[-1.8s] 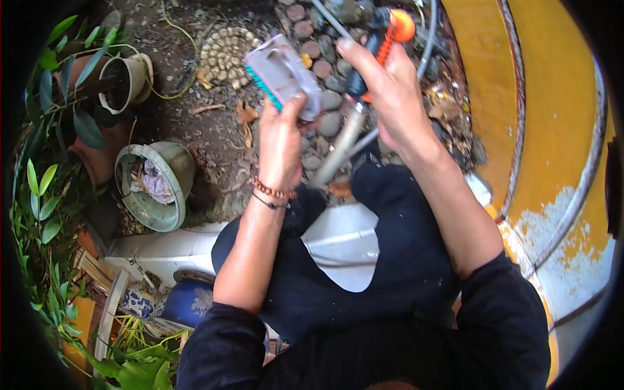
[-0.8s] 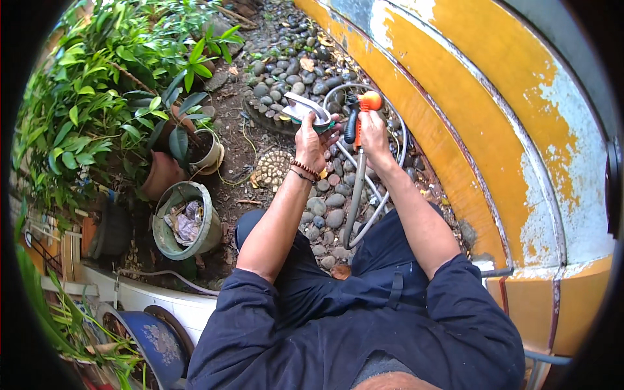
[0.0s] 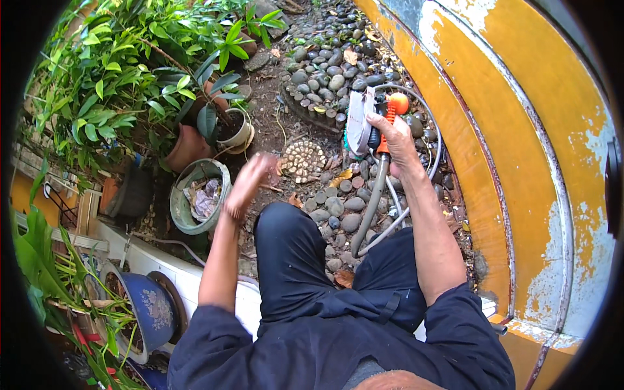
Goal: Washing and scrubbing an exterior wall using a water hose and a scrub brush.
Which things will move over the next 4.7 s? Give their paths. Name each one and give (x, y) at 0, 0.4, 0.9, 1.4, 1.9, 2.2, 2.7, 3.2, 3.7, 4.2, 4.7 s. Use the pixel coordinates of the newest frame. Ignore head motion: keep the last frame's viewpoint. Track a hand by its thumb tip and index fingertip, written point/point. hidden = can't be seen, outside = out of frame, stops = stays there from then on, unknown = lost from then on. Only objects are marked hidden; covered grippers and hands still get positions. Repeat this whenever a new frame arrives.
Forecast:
scrub brush with teal bristles: (359, 123) (358, 123) (368, 121) (379, 122) (383, 124) (385, 124) (367, 131) (391, 123) (426, 119) (473, 173) hidden
orange spray nozzle with grey hose: (387, 121) (385, 120) (395, 121) (408, 124) (414, 127) (413, 127) (394, 129) (421, 128) (456, 134) (488, 175) (498, 193)
left hand: (271, 177)/(279, 174) (268, 349)/(273, 340) (231, 160)/(227, 151) (239, 97)/(238, 95) (283, 182)/(286, 175) (278, 270)/(277, 268) (268, 305)/(266, 308) (237, 253)/(236, 265) (457, 131)/(436, 110) (487, 176)/(495, 166) (491, 200)/(490, 205)
right hand: (371, 115)/(367, 112) (369, 116)/(364, 110) (381, 114)/(376, 109) (393, 117)/(389, 113) (395, 123)/(392, 111) (396, 120)/(392, 114) (378, 125)/(375, 117) (399, 122)/(400, 115) (433, 132)/(456, 128) (485, 187)/(483, 183) (478, 211)/(486, 203)

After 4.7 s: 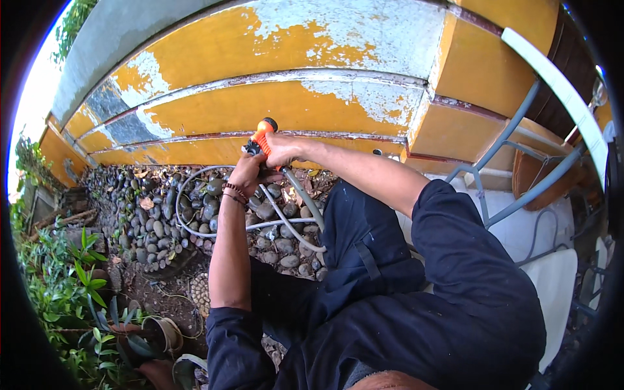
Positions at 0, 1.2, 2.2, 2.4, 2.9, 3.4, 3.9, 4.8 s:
scrub brush with teal bristles: hidden (347, 101) (385, 84) (376, 83) (402, 84) (348, 81) (329, 82) (296, 78)
orange spray nozzle with grey hose: (262, 142) (283, 112) (300, 105) (306, 96) (307, 96) (304, 97) (292, 100) (271, 94)
left hand: (264, 151)/(270, 152) (278, 121)/(292, 118) (295, 104)/(312, 105) (297, 93)/(316, 92) (305, 98)/(322, 99) (305, 100)/(317, 103) (289, 102)/(305, 105) (260, 92)/(288, 94)
right hand: (268, 165)/(268, 155) (345, 108)/(348, 104) (390, 93)/(386, 73) (381, 88)/(379, 75) (395, 94)/(396, 81) (344, 91)/(344, 81) (330, 88)/(335, 80) (299, 89)/(303, 81)

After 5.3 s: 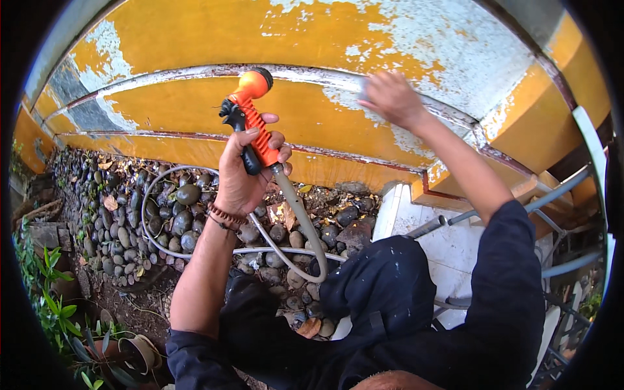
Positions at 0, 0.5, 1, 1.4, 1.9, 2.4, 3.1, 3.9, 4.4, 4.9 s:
scrub brush with teal bristles: (372, 93) (329, 80) (322, 80) (203, 71) (392, 94) (180, 73) (409, 98) stops
orange spray nozzle with grey hose: (250, 119) (254, 101) (212, 80) (167, 102) (151, 109) (123, 127) (164, 88) (181, 70) (175, 70) (173, 71)
left hand: (250, 131)/(275, 120) (260, 109)/(276, 100) (217, 81)/(226, 75) (170, 98)/(180, 94) (152, 103)/(163, 98) (122, 124)/(133, 113) (165, 84)/(178, 79) (185, 71)/(197, 62) (178, 72)/(190, 60) (177, 72)/(189, 59)
right hand: (362, 104)/(372, 90) (327, 97)/(332, 85) (317, 94)/(324, 80) (207, 80)/(210, 77) (382, 105)/(386, 85) (161, 79)/(165, 76) (401, 110)/(410, 96) stops

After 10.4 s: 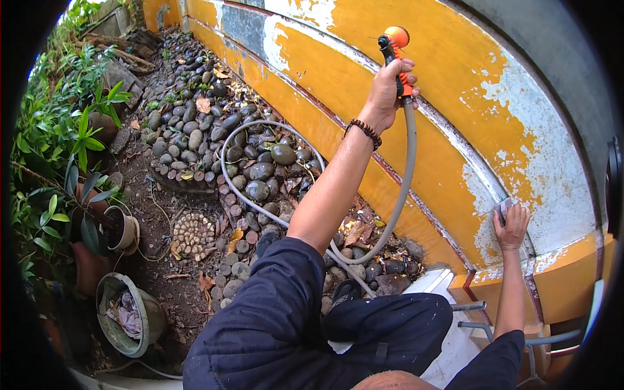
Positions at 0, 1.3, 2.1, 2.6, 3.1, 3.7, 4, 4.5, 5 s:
scrub brush with teal bristles: (505, 211) (506, 210) (504, 210) (583, 206) (587, 205) (551, 178) (573, 215) (485, 81) (578, 195)
orange spray nozzle with grey hose: (398, 62) (395, 59) (402, 64) (442, 96) (490, 148) (502, 150) (493, 140) (487, 98) (457, 84)
left hand: (407, 66)/(410, 65) (406, 64)/(409, 63) (414, 66)/(416, 67) (446, 112)/(450, 108) (491, 173)/(493, 162) (500, 176)/(501, 163) (493, 168)/(495, 154) (491, 118)/(492, 109) (464, 99)/(468, 97)
right hand: (499, 214)/(511, 205) (500, 212)/(512, 204) (496, 214)/(506, 206) (574, 197)/(586, 203) (578, 201)/(587, 205) (548, 183)/(556, 186) (565, 203)/(578, 211) (483, 85)/(491, 80) (571, 183)/(586, 191)

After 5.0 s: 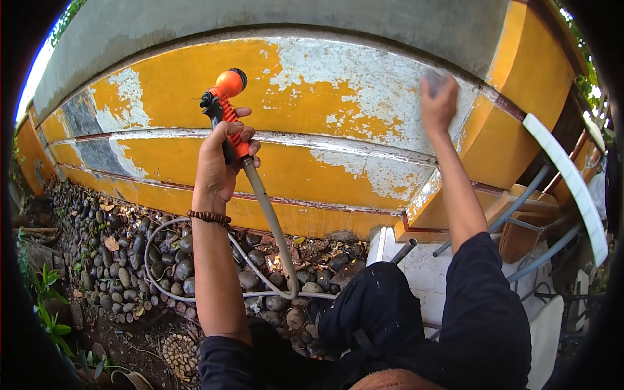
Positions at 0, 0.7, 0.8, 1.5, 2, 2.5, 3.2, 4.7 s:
scrub brush with teal bristles: (435, 83) (455, 93) (441, 84) (458, 89) (443, 100) (441, 98) hidden (440, 99)
orange spray nozzle with grey hose: (227, 115) (221, 113) (226, 111) (257, 105) (272, 104) (270, 104) (268, 104) (264, 102)
left hand: (236, 124)/(248, 113) (229, 122)/(241, 111) (236, 120)/(247, 108) (263, 114)/(276, 103) (276, 115)/(288, 104) (273, 113)/(286, 102) stops
right hand: (419, 80)/(440, 73) (437, 88)/(455, 84) (425, 84)/(442, 78) (443, 87)/(466, 83) (432, 102)/(449, 93) (430, 102)/(447, 94) unknown

